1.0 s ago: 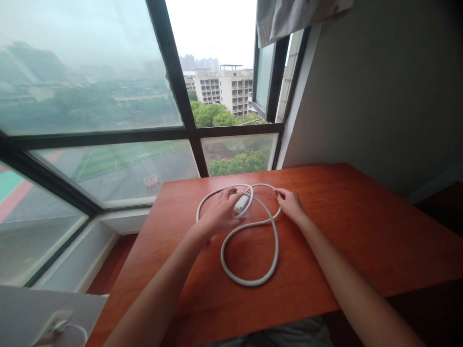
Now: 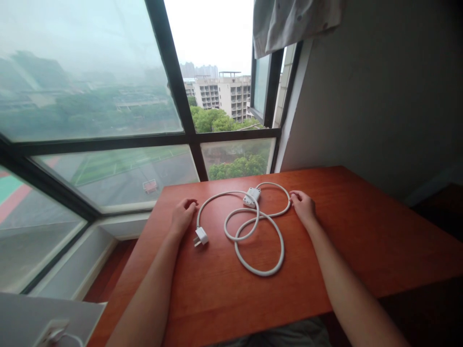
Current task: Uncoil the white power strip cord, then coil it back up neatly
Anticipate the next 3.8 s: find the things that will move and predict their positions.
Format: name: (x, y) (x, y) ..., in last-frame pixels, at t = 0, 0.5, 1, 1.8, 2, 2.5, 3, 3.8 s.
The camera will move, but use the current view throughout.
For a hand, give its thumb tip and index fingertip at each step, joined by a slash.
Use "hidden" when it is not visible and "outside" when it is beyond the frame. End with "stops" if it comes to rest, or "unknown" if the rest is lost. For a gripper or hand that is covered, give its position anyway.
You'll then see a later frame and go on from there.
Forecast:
left hand: (196, 204)/(198, 202) (200, 207)/(202, 204) (195, 207)/(201, 204) (200, 210)/(199, 210) (203, 207)/(208, 207) (218, 214)/(219, 213) (247, 219)/(247, 231) (241, 211)/(237, 224)
right hand: (293, 195)/(289, 193) (292, 199)/(291, 196) (292, 199)/(291, 194) (292, 195)/(291, 191) (279, 195)/(276, 193) (261, 205)/(259, 199) (262, 205)/(257, 194) (261, 203)/(261, 191)

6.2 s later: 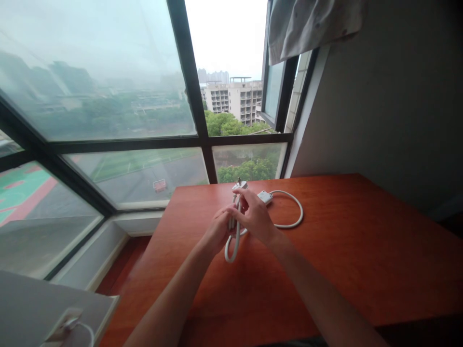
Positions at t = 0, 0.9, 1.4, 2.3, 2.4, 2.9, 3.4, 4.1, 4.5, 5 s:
white power strip with cord: (255, 210) (243, 209) (243, 207) (253, 209) (253, 208) (252, 213) (251, 215) (245, 214) (242, 208) (252, 219)
left hand: (238, 206)/(241, 210) (192, 189)/(195, 197) (215, 206)/(214, 215) (213, 196)/(211, 209) (214, 197)/(213, 210) (218, 203)/(222, 210) (217, 201)/(220, 211) (198, 194)/(199, 201) (206, 194)/(207, 202) (227, 199)/(230, 207)
right hand: (230, 206)/(233, 192) (254, 226)/(255, 226) (274, 205)/(277, 211) (266, 197)/(258, 198) (263, 193)/(252, 190) (247, 202)/(243, 206) (242, 202)/(236, 201) (258, 221)/(266, 227) (278, 198)/(274, 199) (239, 204)/(235, 200)

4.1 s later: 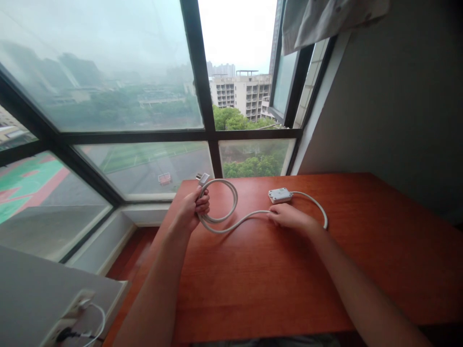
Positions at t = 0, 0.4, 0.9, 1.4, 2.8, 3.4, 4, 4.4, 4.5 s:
white power strip with cord: (252, 208) (249, 202) (259, 214) (262, 214) (261, 217) (262, 218) stops
left hand: (205, 187)/(206, 194) (213, 187)/(215, 195) (234, 193)/(237, 201) (236, 195)/(238, 200) (228, 194)/(232, 200) (229, 196)/(235, 199) stops
right hand: (264, 216)/(272, 223) (286, 194)/(282, 194) (246, 198)/(242, 194) (233, 210)/(237, 211) (255, 206)/(260, 194) (261, 207)/(260, 197) stops

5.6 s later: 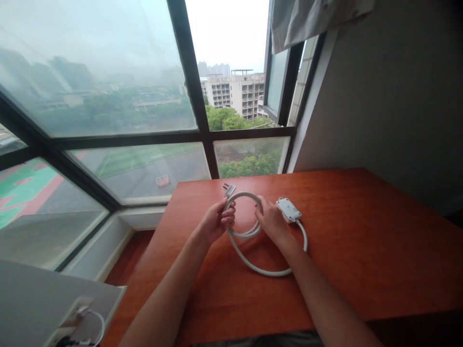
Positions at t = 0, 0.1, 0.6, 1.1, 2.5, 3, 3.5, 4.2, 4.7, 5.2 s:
white power strip with cord: (260, 223) (260, 223) (262, 225) (262, 226) (242, 215) (240, 218) (239, 217) (240, 216) (248, 207) (244, 220)
left hand: (229, 199)/(232, 206) (230, 200)/(233, 206) (235, 201)/(237, 208) (235, 203)/(232, 210) (231, 208)/(230, 212) (231, 212)/(231, 215) (232, 210)/(230, 215) (232, 208)/(232, 212) (232, 207)/(229, 212) (229, 199)/(231, 208)
right hand: (259, 207)/(255, 200) (258, 205)/(256, 200) (259, 205)/(258, 200) (257, 205)/(255, 202) (243, 211)/(230, 210) (243, 217)/(226, 217) (236, 211)/(231, 207) (239, 214)/(246, 206) (251, 198)/(256, 195) (240, 213)/(233, 219)

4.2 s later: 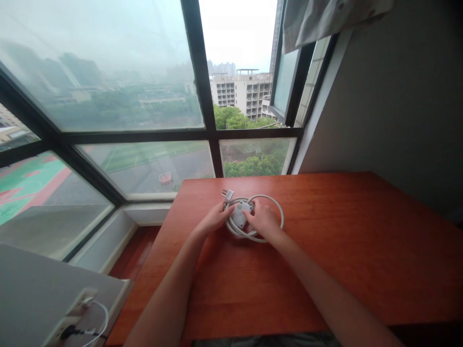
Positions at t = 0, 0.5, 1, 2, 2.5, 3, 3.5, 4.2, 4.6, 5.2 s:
white power strip with cord: (245, 215) (253, 206) (250, 219) (247, 226) (250, 220) (247, 220) (246, 216) (245, 218) stops
left hand: (237, 207)/(237, 211) (237, 205)/(235, 210) (235, 198)/(236, 206) (240, 203)/(236, 206) (240, 204)/(238, 209) (241, 208)/(240, 208) (243, 206)/(241, 210) (230, 207)/(225, 214) (229, 209)/(223, 212) (229, 211)/(226, 209)
right hand: (244, 213)/(251, 206) (257, 198)/(262, 194) (246, 212)/(239, 217) (254, 228)/(254, 218) (263, 239)/(255, 218) (261, 234)/(250, 215) (262, 219)/(252, 202) (257, 227)/(253, 209) (256, 227)/(253, 209) (253, 240)/(247, 213)

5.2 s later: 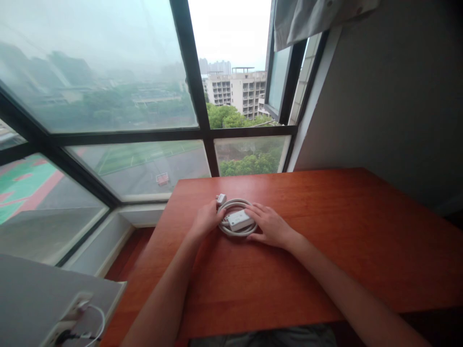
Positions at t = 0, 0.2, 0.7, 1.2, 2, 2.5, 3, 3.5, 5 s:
white power strip with cord: (238, 219) (238, 219) (238, 218) (239, 218) (255, 209) (288, 199) (288, 197) stops
left hand: (224, 210)/(221, 209) (224, 209)/(222, 208) (224, 209)/(221, 211) (224, 208)/(219, 215) (241, 205)/(240, 207) (273, 193)/(271, 197) (263, 201)/(261, 199) (254, 210)/(254, 210) (254, 213)/(255, 213)
right hand: (247, 239)/(242, 212) (248, 233)/(241, 211) (246, 232)/(243, 208) (250, 229)/(247, 205) (263, 222)/(261, 198) (293, 210)/(292, 192) (287, 195)/(290, 183) (293, 202)/(291, 191) (293, 197)/(291, 191)

